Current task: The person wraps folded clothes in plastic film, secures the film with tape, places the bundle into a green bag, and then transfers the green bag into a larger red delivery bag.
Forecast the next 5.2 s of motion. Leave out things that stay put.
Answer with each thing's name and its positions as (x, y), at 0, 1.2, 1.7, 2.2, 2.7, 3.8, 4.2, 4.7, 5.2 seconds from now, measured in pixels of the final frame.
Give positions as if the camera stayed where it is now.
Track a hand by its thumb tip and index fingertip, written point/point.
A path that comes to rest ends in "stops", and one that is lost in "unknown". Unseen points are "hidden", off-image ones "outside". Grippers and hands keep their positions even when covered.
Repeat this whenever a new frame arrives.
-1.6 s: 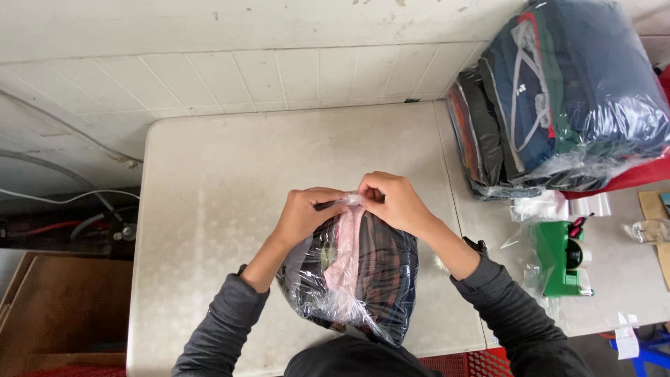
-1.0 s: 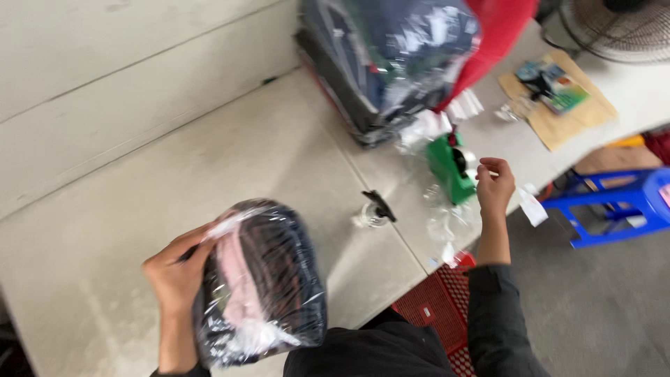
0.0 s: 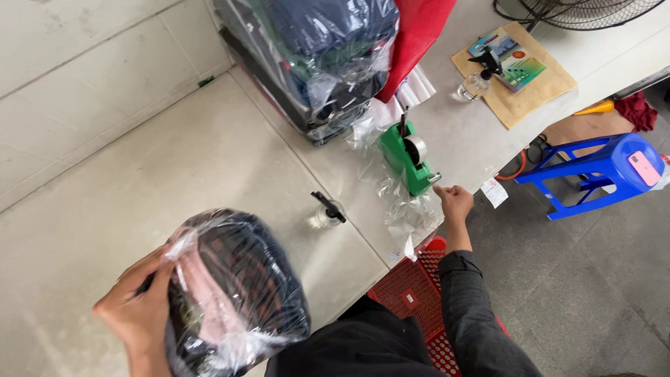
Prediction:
plastic-wrapped bundle of folded clothes: (236, 293) (163, 340) (154, 345) (147, 349) (138, 345) (153, 343) (238, 279) (156, 329) (178, 320)
left hand: (166, 262)/(165, 260) (153, 276)/(155, 290) (155, 276)/(155, 291) (150, 282)/(141, 282) (137, 284)/(135, 276) (146, 271)/(160, 267) (164, 289)/(195, 294) (178, 247)/(181, 245) (243, 277)/(236, 258)
right hand: (433, 194)/(447, 205) (180, 264)/(202, 279) (169, 267)/(198, 283) (168, 296)/(175, 300) (162, 315)/(181, 293) (216, 295)/(223, 259) (274, 262)/(309, 238) (307, 356)/(300, 348) (433, 172)/(440, 172)

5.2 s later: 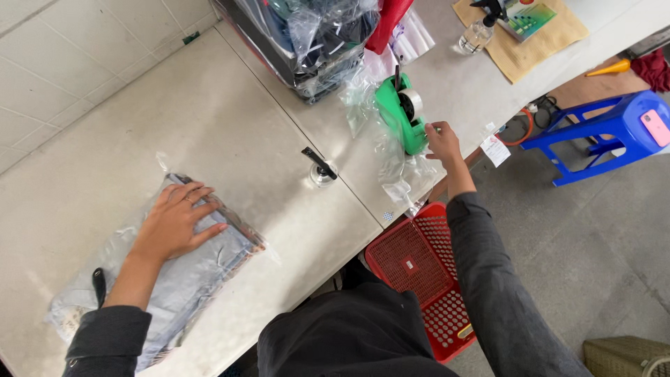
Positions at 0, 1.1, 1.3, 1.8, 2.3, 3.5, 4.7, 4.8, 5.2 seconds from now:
plastic-wrapped bundle of folded clothes: (162, 272) (139, 270) (154, 262) (147, 266) (143, 263) (142, 257) (149, 269) (150, 269) (155, 275)
left hand: (225, 232)/(218, 214) (269, 274)/(271, 245) (283, 250)/(280, 251) (294, 216)/(276, 224) (278, 245)/(274, 235) (273, 262)/(257, 222) (165, 177)/(147, 193) (164, 181)/(151, 197) (190, 194)/(171, 202)
right hand: (423, 126)/(431, 127) (400, 190)/(413, 204) (339, 248)/(351, 257) (280, 241)/(299, 250) (289, 227)/(311, 226) (219, 198)/(220, 198) (442, 130)/(441, 134) (450, 145)/(446, 144) (431, 140)/(445, 153)

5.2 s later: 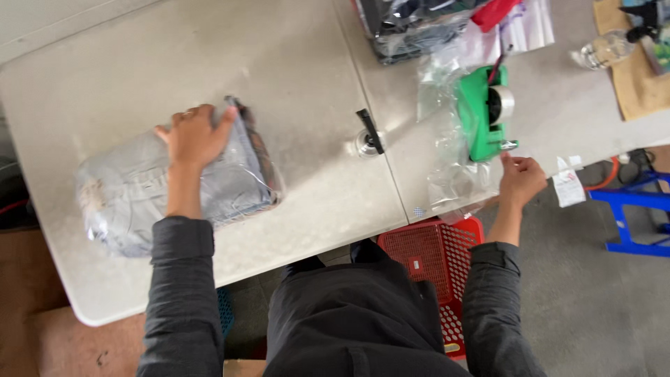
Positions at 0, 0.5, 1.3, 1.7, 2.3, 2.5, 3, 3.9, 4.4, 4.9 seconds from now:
left hand: (232, 117)/(213, 118) (264, 172)/(248, 156) (275, 171)/(250, 153) (275, 170)/(250, 151) (276, 177)/(250, 154) (276, 179)/(251, 154) (298, 203)/(274, 164) (290, 183)/(292, 188) stops
right hand: (502, 152)/(512, 172) (512, 153)/(519, 170) (275, 230)/(291, 233) (271, 223)/(290, 216) (291, 167)/(301, 157) (306, 146)/(292, 129) (319, 175)/(320, 174) (500, 133)/(522, 134) (516, 136)/(513, 144) (519, 159)/(530, 180)

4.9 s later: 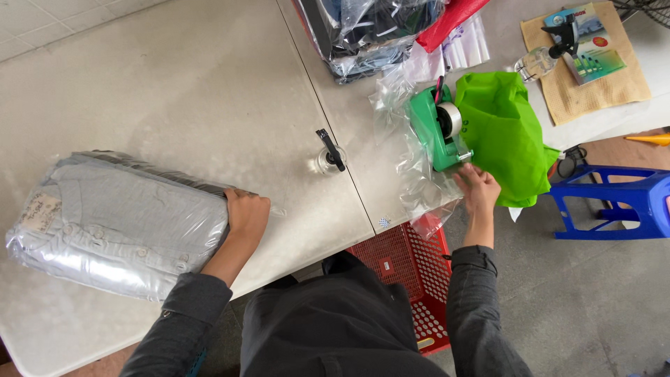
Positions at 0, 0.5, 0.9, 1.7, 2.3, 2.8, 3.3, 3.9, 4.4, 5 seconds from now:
plastic-wrapped bundle of folded clothes: (124, 225) (127, 225) (133, 224) (130, 227) (132, 228) (126, 219) (145, 206) (143, 217) (163, 206) (165, 218)
green tote bag: (502, 136) (502, 136) (502, 136) (502, 136) (502, 136) (502, 136) (502, 136) (502, 136) (501, 144) (369, 137)
left hand: (252, 207)/(254, 211) (259, 229)/(258, 227) (264, 227)/(268, 227) (272, 228)/(268, 227) (270, 228)/(275, 222) (251, 225)/(253, 220) (245, 175)/(254, 182) (207, 187)/(220, 171) (167, 166)/(170, 163) (79, 170)/(80, 150)
right hand: (470, 167)/(481, 186) (457, 176)/(468, 195) (305, 210)/(317, 216) (301, 207)/(318, 217) (290, 230)/(292, 233) (289, 207)/(303, 214) (243, 226)/(244, 236) (287, 254)/(289, 239) (512, 173)/(531, 172) outside

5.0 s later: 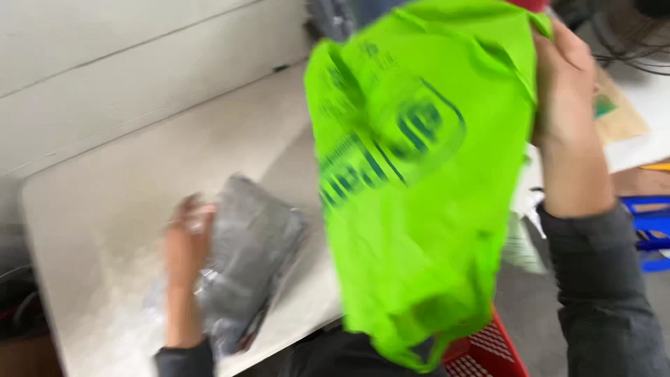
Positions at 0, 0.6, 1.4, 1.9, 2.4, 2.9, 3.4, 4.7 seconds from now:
plastic-wrapped bundle of folded clothes: (241, 267) (241, 267) (241, 267) (241, 267) (241, 267) (241, 267) (241, 267) (223, 299)
green tote bag: (419, 173) (123, 137) (221, 156) (227, 130) (272, 103) (268, 191) (273, 187) (219, 196)
left hand: (194, 220)/(190, 206) outside (222, 148)/(230, 139) (154, 102)/(158, 93) (198, 108)/(201, 101) (189, 223)/(200, 211) (206, 203)/(197, 197) (165, 253)/(183, 243)
right hand: (521, 42)/(518, 39) (172, 87)/(192, 65) (224, 159)/(254, 112) (296, 132)/(277, 116) (325, 158)/(333, 134) (314, 257)/(314, 241) (316, 259)/(314, 242) (288, 248)/(285, 238)

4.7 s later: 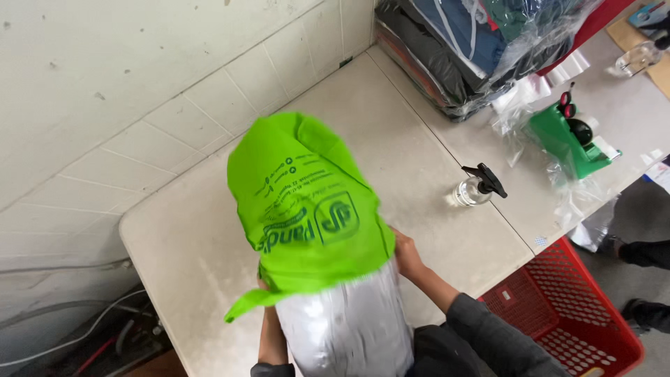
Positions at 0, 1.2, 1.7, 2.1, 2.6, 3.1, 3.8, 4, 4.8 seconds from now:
plastic-wrapped bundle of folded clothes: (337, 309) hidden (335, 307) (314, 294) (314, 294) (281, 356) outside (348, 335) outside
green tote bag: (309, 204) (335, 302) (318, 294) (307, 307) (318, 283) (283, 338) (295, 358) (344, 325) outside
left hand: (265, 268)/(277, 256) outside/(302, 357) (249, 366)/(262, 370) outside outside outside (226, 320)/(227, 305) (285, 319)/(288, 309) (488, 305)/(481, 311)
right hand: (386, 248)/(382, 238) (404, 320)/(397, 315) (415, 283)/(413, 294) (329, 227)/(303, 205) (217, 175)/(231, 178) (168, 224)/(173, 237) outside outside outside

